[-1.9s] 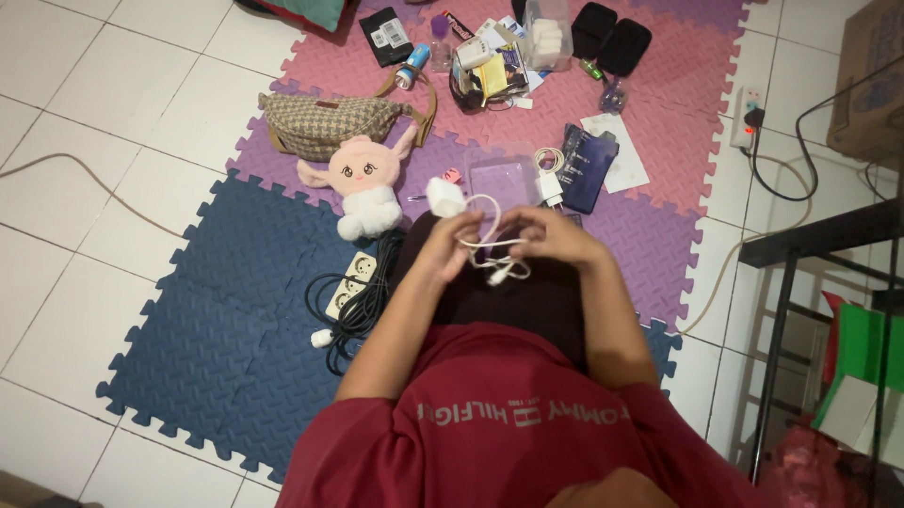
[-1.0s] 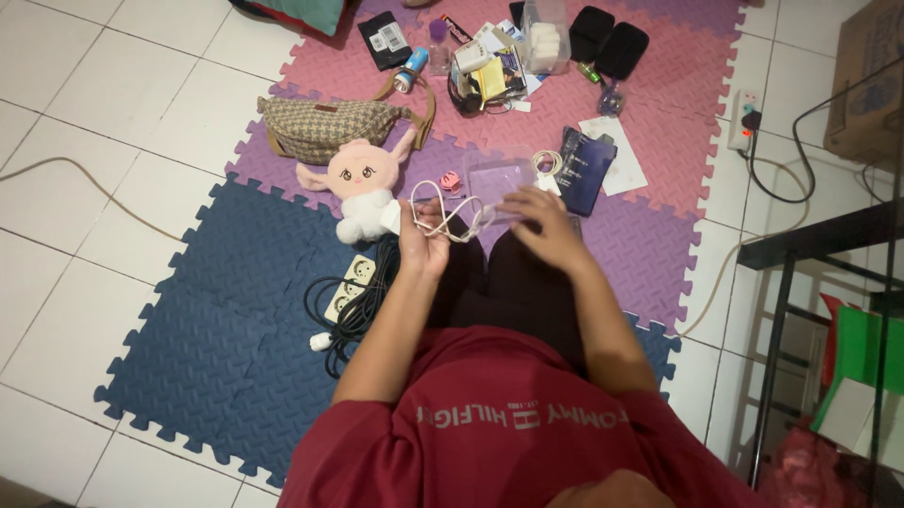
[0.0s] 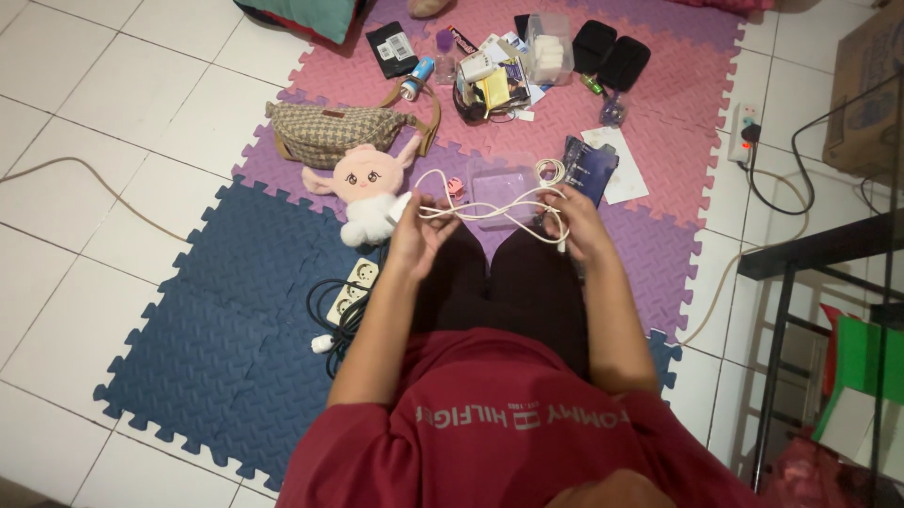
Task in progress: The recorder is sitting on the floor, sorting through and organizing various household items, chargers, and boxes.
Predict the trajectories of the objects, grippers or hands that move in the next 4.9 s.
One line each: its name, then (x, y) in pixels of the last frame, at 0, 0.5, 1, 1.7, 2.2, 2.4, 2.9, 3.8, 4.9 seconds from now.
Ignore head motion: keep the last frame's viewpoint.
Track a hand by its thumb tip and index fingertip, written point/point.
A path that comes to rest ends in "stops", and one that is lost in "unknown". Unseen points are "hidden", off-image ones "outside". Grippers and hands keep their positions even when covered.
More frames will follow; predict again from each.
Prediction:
white charger with cable: (407, 210) (475, 218) (486, 240) (486, 269) (486, 248) (476, 240) (487, 254) (494, 237) (507, 160)
left hand: (415, 192)/(430, 201) (488, 224)/(487, 247) (443, 193)/(449, 191) (505, 246)/(510, 239) (491, 214)/(494, 211) (459, 191)/(467, 191) (418, 182)/(430, 174) (467, 197)/(492, 191) (494, 270)/(492, 260)
right hand: (550, 197)/(541, 192) (570, 185)/(553, 205) (608, 168)/(590, 184) (568, 206)/(556, 192) (505, 222)/(513, 204) (524, 198)/(526, 189) (638, 147)/(614, 146) (494, 236)/(500, 212) (520, 144)/(513, 137)

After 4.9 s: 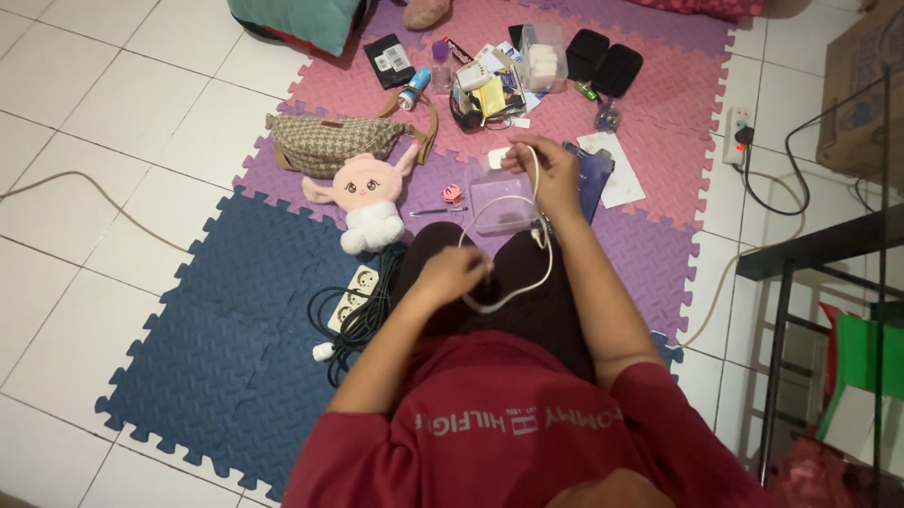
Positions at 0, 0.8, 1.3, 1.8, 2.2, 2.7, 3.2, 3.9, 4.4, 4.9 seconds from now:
white charger with cable: (503, 164) (557, 152) (508, 177) (426, 203) (466, 237) (417, 222) (455, 238) (428, 221) (441, 226) (431, 223)
left hand: (492, 272)/(490, 262) (424, 230)/(429, 239) (464, 211)/(490, 228) (424, 195)/(447, 191) (476, 223)/(508, 252) (433, 212)/(453, 229) (480, 227)/(507, 228) (443, 212)/(457, 250) (463, 214)/(481, 199) (449, 221)/(476, 237)
right hand: (516, 148)/(509, 140) (604, 122)/(587, 109) (548, 155)/(539, 144) (499, 263)/(487, 265) (488, 221)/(494, 220) (492, 268)/(479, 264) (489, 223)/(493, 216) (489, 224)/(504, 220) (476, 242)/(477, 233) (507, 235)/(508, 233)

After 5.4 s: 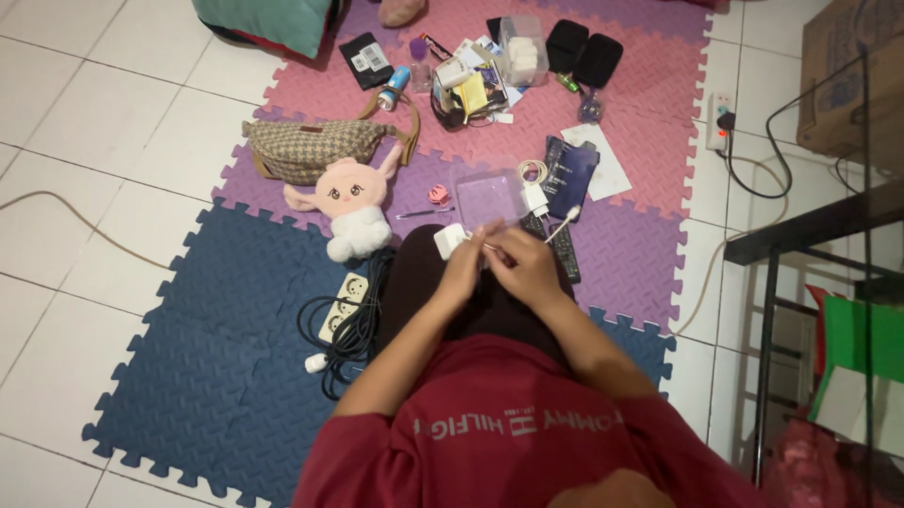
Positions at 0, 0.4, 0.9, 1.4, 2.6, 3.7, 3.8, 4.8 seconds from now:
white charger with cable: (452, 240) (435, 230) (464, 239) (476, 242) (460, 245) (469, 237) (454, 230) (477, 288)
left hand: (478, 227)/(504, 239) (449, 215)/(467, 212) (461, 219)/(456, 255) (479, 224)/(479, 253) (448, 229)/(462, 259) (450, 214)/(453, 243) (484, 225)/(471, 259) (495, 246)/(478, 207)
right hand: (489, 247)/(491, 241) (489, 261)/(489, 251) (497, 244)/(489, 251) (504, 249)/(498, 245) (495, 258)/(488, 251) (547, 228)/(548, 208) (530, 232)/(528, 216) (487, 280)/(485, 254)

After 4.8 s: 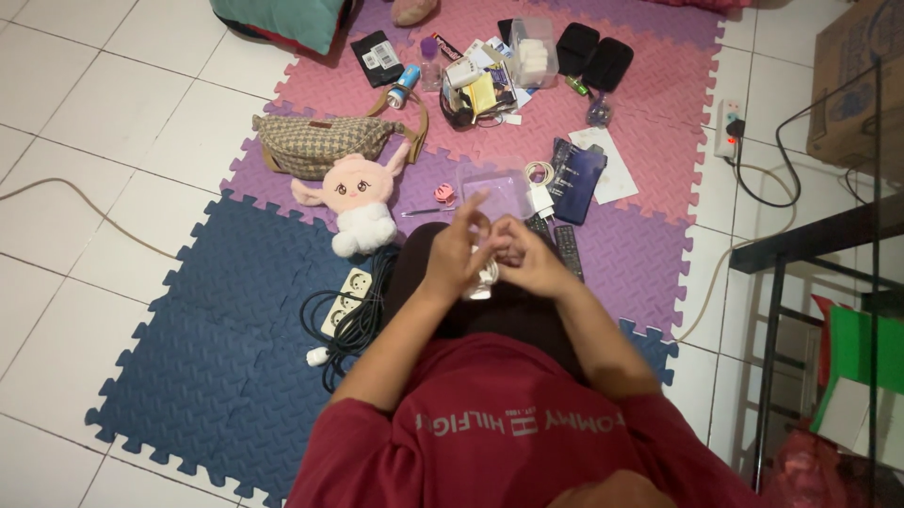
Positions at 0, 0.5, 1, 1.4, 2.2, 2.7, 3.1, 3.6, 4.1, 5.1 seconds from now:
white charger with cable: (482, 279) (480, 256) (520, 192) (483, 165) (488, 145) (483, 153) stops
white charger with coiled cream cable: (538, 190) (538, 190) (538, 190) (538, 190) (538, 190) (538, 172) (535, 196) (519, 174) (476, 214) (476, 214)
clear plastic container: (494, 196) (494, 196) (494, 196) (494, 196) (490, 219) (496, 217) (497, 228) (493, 220) (499, 231) (493, 227)
left hand: (502, 238)/(486, 198) (475, 219)/(488, 221) (512, 257)/(514, 215) (471, 193)/(477, 180) (477, 209)/(480, 212) (496, 215)/(501, 207) (497, 229)/(494, 222) (477, 212)/(476, 203) (467, 232)/(456, 223) (491, 248)/(493, 238)
right hand: (492, 272)/(491, 246) (479, 257)/(481, 249) (511, 236)/(513, 227) (495, 236)/(497, 211) (504, 220)/(509, 209) (524, 209)/(525, 209) (532, 237)/(549, 217) (515, 208)/(533, 194) (479, 241)/(488, 229) (497, 228)/(497, 201)

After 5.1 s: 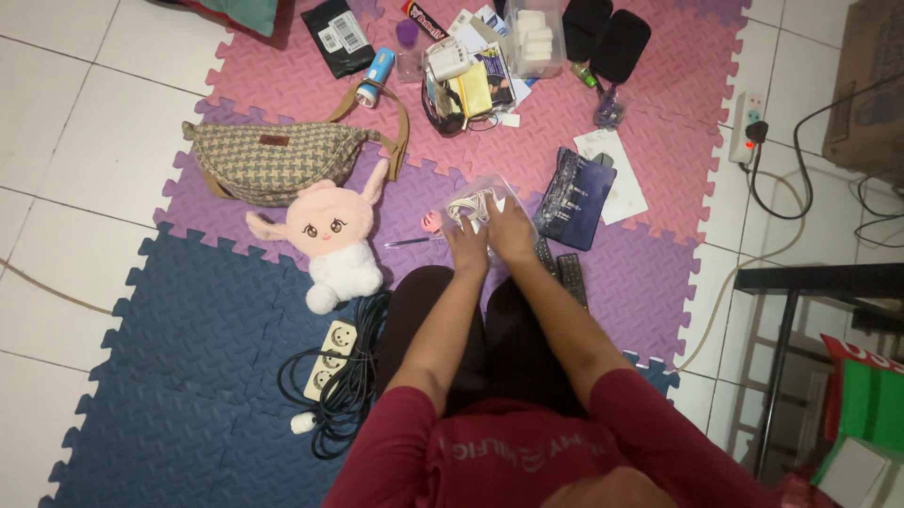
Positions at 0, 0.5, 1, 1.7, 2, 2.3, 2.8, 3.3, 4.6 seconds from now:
white charger with cable: (477, 212) (477, 212) (477, 212) (473, 221) (472, 220) (488, 211) (535, 140) (527, 175) (527, 175)
white charger with coiled cream cable: (469, 219) (504, 212) (468, 227) (470, 222) (469, 222) (486, 214) (538, 144) (541, 166) (541, 166)
stack of cards with yellow notepad: (479, 86) (479, 86) (479, 86) (479, 86) (479, 86) (479, 86) (479, 86) (479, 86) (463, 100)
long red and black packet: (425, 20) (425, 20) (425, 20) (425, 20) (425, 20) (425, 20) (425, 20) (425, 20) (484, 14)
left hand: (483, 240)/(485, 227) (476, 225)/(473, 207) (463, 230)/(458, 216) (461, 234)/(451, 211) (465, 232)/(449, 207) (457, 226)/(443, 199) (453, 214)/(438, 199) (453, 204)/(422, 197) (450, 212)/(434, 203)
right hand: (491, 224)/(490, 193) (498, 225)/(518, 182) (466, 233)/(473, 207) (469, 235)/(472, 226) (469, 233)/(465, 231) (488, 224)/(482, 204) (518, 156)/(536, 148) (558, 124)/(566, 116) (475, 129)/(476, 116)

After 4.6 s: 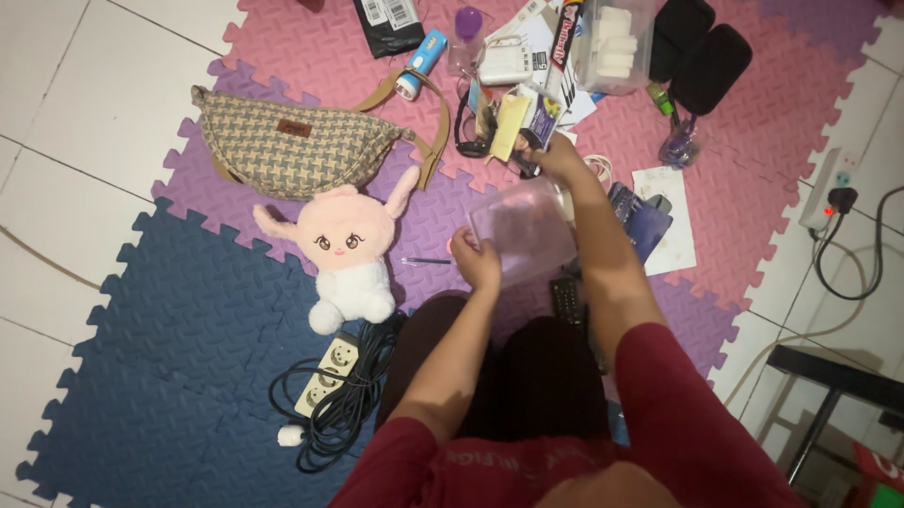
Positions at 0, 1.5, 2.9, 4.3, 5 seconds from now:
clear plastic container: (521, 231) (510, 253) (500, 297) (500, 297) (503, 270)
white printed booklet: hidden (620, 125) (523, 279) (511, 252) (493, 240)
translucent brown comb: hidden hidden (428, 283) (397, 241) (397, 241)
stack of cards with yellow notepad: (518, 123) (505, 166) stops
long red and black packet: (564, 40) (547, 108) stops
left hand: (483, 239)/(467, 226) (477, 258)/(456, 242) (374, 270)/(372, 260) (487, 274)/(475, 250) (462, 277)/(450, 244)
right hand: (524, 154)/(528, 139) (627, 158)/(649, 137) (538, 302)/(541, 267) (528, 274)/(536, 242) (512, 244)/(512, 230)

